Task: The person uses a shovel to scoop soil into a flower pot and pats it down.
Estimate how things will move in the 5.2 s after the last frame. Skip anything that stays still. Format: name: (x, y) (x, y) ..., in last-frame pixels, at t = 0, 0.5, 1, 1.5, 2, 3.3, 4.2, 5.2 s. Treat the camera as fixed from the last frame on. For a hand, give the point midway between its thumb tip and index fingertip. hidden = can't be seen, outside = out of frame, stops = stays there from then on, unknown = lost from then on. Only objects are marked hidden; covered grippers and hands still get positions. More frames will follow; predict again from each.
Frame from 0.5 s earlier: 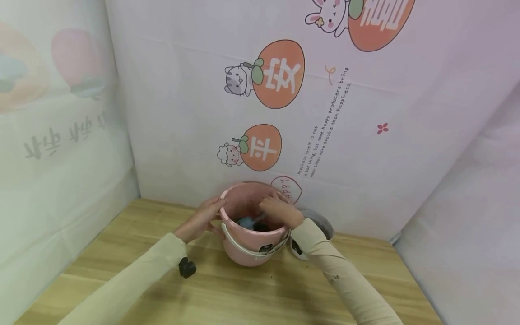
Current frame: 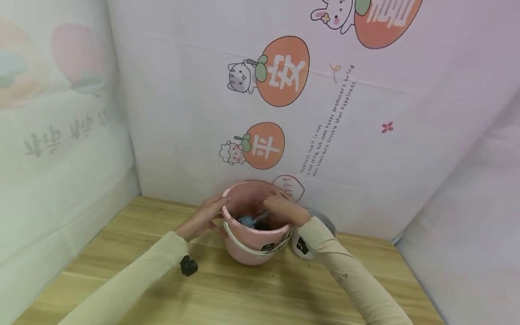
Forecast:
small light blue shovel: (254, 220) (254, 219) (254, 217) (255, 217) (263, 208) (275, 198) (301, 193) (336, 206)
right hand: (263, 221) (268, 218) (271, 214) (271, 215) (279, 208) (292, 200) (318, 197) (353, 210)

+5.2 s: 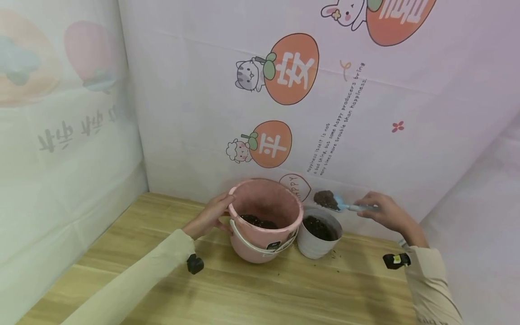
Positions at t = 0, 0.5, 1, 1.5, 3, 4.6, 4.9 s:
small light blue shovel: (343, 206) (348, 215) (348, 208) (337, 195) (277, 207) (257, 218) (260, 218)
right hand: (360, 211) (366, 216) (370, 203) (363, 197) (296, 199) (270, 213) (274, 209)

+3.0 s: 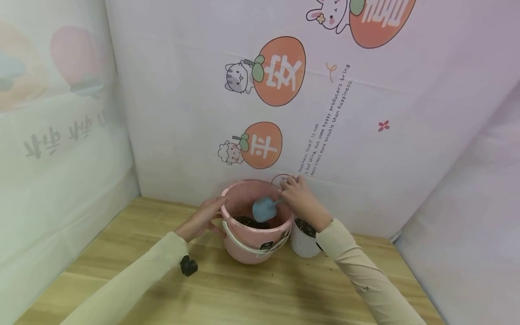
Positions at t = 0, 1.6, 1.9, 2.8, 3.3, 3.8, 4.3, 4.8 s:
small light blue shovel: (269, 207) (250, 218) (252, 218) (250, 220) (253, 220) (253, 216) (260, 204) (268, 198)
right hand: (287, 199) (262, 213) (266, 209) (257, 219) (264, 217) (267, 216) (275, 205) (283, 200)

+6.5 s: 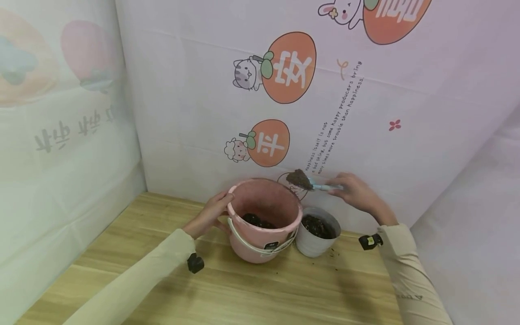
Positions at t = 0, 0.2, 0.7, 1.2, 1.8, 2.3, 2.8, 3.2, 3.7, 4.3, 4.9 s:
small light blue shovel: (314, 185) (320, 186) (334, 196) (340, 206) (341, 211) (341, 205) (334, 193) (318, 184) (292, 189) (279, 201) (266, 213)
right hand: (331, 190) (338, 192) (350, 201) (357, 210) (360, 213) (363, 204) (359, 193) (343, 183) (315, 182) (294, 193) (277, 197)

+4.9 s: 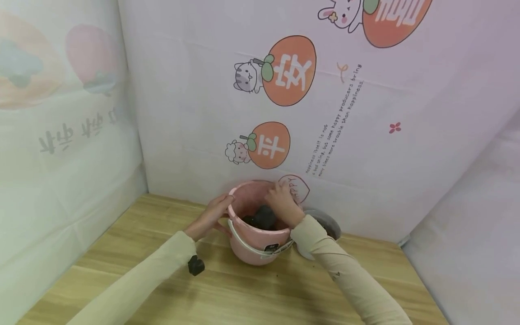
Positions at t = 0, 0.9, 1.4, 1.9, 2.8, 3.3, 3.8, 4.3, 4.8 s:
small light blue shovel: (266, 215) (255, 217) (255, 218) (255, 221) (262, 208) (271, 204) (281, 199) (294, 193) (312, 196)
right hand: (277, 199) (265, 216) (264, 217) (267, 219) (275, 209) (285, 207) (296, 202) (310, 197) (329, 200)

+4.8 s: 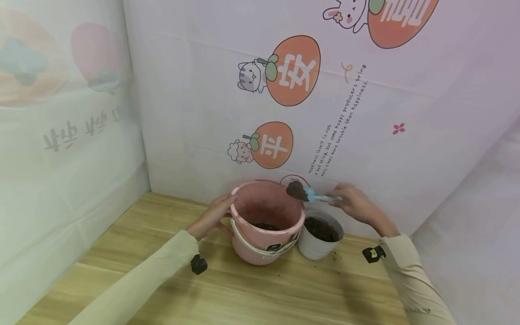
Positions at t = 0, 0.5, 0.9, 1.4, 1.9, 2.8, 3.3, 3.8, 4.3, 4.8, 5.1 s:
small light blue shovel: (314, 196) (328, 200) (337, 208) (343, 217) (344, 205) (323, 186) (294, 192) (281, 209) (275, 216) (268, 223) (267, 223)
right hand: (331, 200) (345, 205) (354, 212) (362, 218) (370, 206) (351, 188) (320, 187) (295, 199) unknown

